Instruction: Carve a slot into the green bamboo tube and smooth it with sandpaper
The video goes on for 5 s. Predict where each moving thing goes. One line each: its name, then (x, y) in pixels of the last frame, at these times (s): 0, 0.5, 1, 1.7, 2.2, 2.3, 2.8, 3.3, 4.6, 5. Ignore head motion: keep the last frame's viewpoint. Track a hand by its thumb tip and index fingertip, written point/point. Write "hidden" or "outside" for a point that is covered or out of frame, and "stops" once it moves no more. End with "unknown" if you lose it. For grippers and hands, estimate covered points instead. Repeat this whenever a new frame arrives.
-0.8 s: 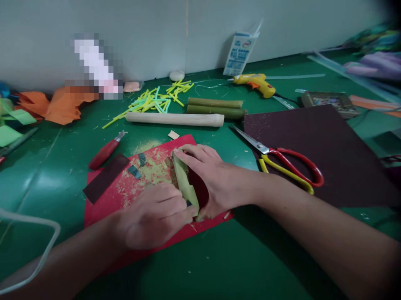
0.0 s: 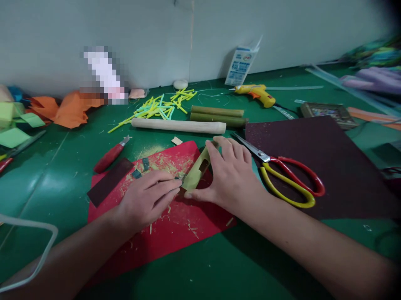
short slotted green bamboo tube: (198, 168) (194, 175) (191, 175) (193, 177) (193, 177) (192, 177) (192, 177) (193, 176) (194, 177) (191, 178)
small dark teal sandpaper piece: (180, 182) (169, 168) (177, 184) (182, 187) (181, 187) (178, 178) (180, 187) (186, 180) (187, 181) (179, 186)
left hand: (175, 190)/(183, 183) (165, 166)/(167, 167) (173, 187)/(178, 185) (175, 185)/(185, 185) (176, 185)/(184, 184) (176, 185)/(183, 184) (174, 188)/(183, 187) (179, 187)/(189, 184) stops
right hand: (184, 194)/(204, 144) (193, 188)/(188, 171) (187, 188)/(187, 173) stops

